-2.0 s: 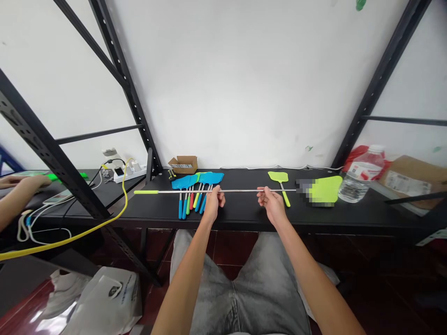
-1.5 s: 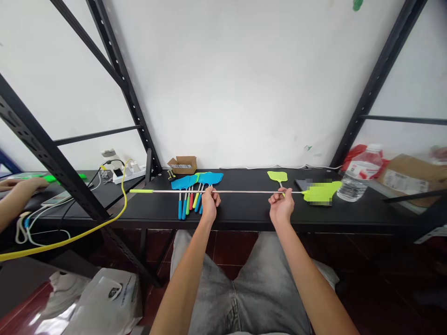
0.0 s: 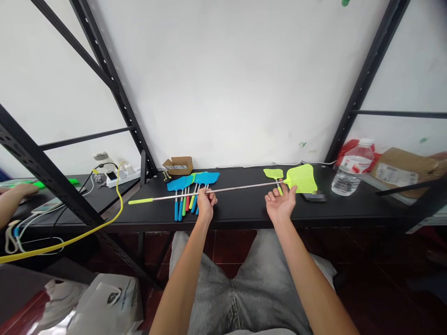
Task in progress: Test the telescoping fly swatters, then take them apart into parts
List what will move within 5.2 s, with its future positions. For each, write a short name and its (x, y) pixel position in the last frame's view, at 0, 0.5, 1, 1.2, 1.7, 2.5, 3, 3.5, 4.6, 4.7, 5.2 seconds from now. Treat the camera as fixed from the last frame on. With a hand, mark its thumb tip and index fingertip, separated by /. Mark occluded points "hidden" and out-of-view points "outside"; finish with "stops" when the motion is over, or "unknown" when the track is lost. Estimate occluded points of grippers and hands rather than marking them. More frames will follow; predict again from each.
lime green telescoping fly swatter: (226, 189) (230, 188) (233, 194) (233, 194) (230, 193) (222, 192) (218, 193) (215, 193) (230, 189) (232, 189) (233, 191)
left hand: (207, 187)/(209, 196) (213, 187)/(213, 197) (210, 189)/(207, 198) (210, 188)/(207, 198) (216, 187)/(219, 201) (209, 189)/(208, 199) (213, 188)/(209, 198) (215, 187)/(214, 200) (226, 182)/(227, 197) (217, 183)/(218, 197) (212, 186)/(213, 199)
right hand: (298, 185)/(280, 182) (280, 183)/(273, 182) (298, 188)/(286, 182) (294, 186)/(280, 182) (285, 183)/(268, 183) (291, 186)/(278, 185) (281, 185)/(270, 184) (271, 183)/(258, 185) (278, 183)/(269, 184) (282, 184)/(272, 185) (281, 184)/(272, 188)

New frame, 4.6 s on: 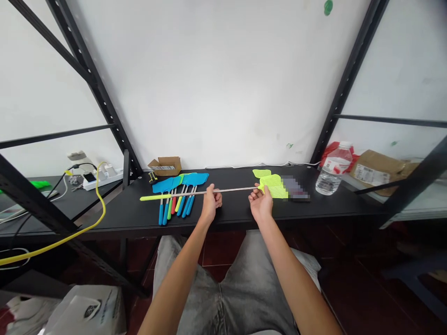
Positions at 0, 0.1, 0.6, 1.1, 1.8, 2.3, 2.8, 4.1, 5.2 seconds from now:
lime green telescoping fly swatter: (218, 191) (220, 191) (221, 193) (218, 194) (215, 194) (224, 192) (227, 192) (243, 190) (244, 183)
left hand: (214, 184)/(215, 199) (204, 185)/(206, 199) (200, 188)/(200, 201) (200, 190)/(199, 201) (204, 190)/(204, 201) (222, 186)/(223, 198) (224, 187)/(224, 201) (220, 187)/(222, 200) (238, 198)/(237, 197)
right hand: (266, 184)/(257, 186) (270, 185)/(260, 186) (269, 185)/(260, 189) (265, 185)/(255, 187) (255, 183)/(245, 188) (255, 183)/(245, 187) (258, 182)/(248, 186) (257, 183)/(246, 189) (238, 188)/(236, 186)

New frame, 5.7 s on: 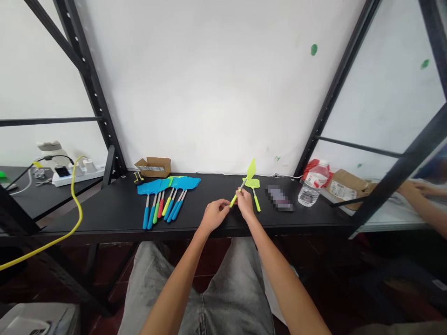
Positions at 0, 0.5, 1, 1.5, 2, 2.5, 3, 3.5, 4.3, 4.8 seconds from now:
blue telescoping fly swatter: (184, 195) (184, 195) (184, 195) (186, 192) (186, 191) (204, 186) (218, 196) (218, 196) (217, 197) (209, 204)
left hand: (227, 207)/(231, 205) (227, 209)/(232, 210) (228, 209)/(232, 210) (198, 203)/(199, 200) (180, 201)/(181, 199) (199, 195)/(200, 189) (216, 200)/(217, 192) (214, 200)/(214, 199) (214, 200)/(215, 210) (215, 199)/(213, 208)

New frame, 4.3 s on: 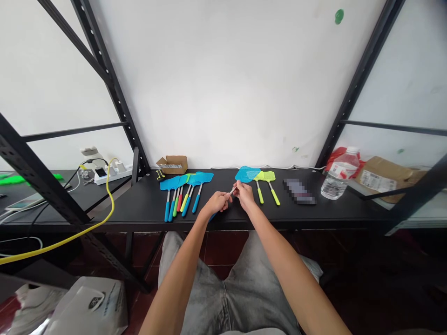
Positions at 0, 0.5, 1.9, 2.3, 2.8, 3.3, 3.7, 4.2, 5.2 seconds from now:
blue telescoping fly swatter: (233, 191) (225, 197) (230, 197) (232, 198) (230, 202) (225, 200) (226, 195) (227, 195) (229, 194)
left hand: (230, 194)/(231, 203) (231, 192)/(230, 202) (231, 196)/(229, 208) (232, 200)/(230, 212) (232, 202)/(228, 215) (228, 198)/(229, 208) stops
right hand: (236, 179)/(234, 186) (228, 184)/(226, 194) (237, 179)/(234, 187) (245, 175)/(242, 184) (246, 175)/(243, 183) (228, 184)/(226, 195) (224, 189)/(224, 197) (226, 188)/(225, 196) (229, 185)/(227, 192)

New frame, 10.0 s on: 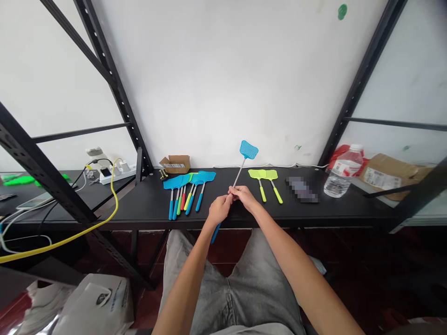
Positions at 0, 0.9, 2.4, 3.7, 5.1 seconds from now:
blue telescoping fly swatter: (233, 189) (236, 190) (236, 194) (216, 191) (206, 188)
left hand: (232, 195)/(231, 207) (234, 198)/(231, 209) (229, 208)/(221, 218) (188, 205)/(186, 205) (190, 185)/(188, 197)
right hand: (229, 187)/(228, 194) (236, 181)/(234, 189) (243, 176)/(238, 185) (245, 176)/(242, 180) (248, 176)/(246, 180)

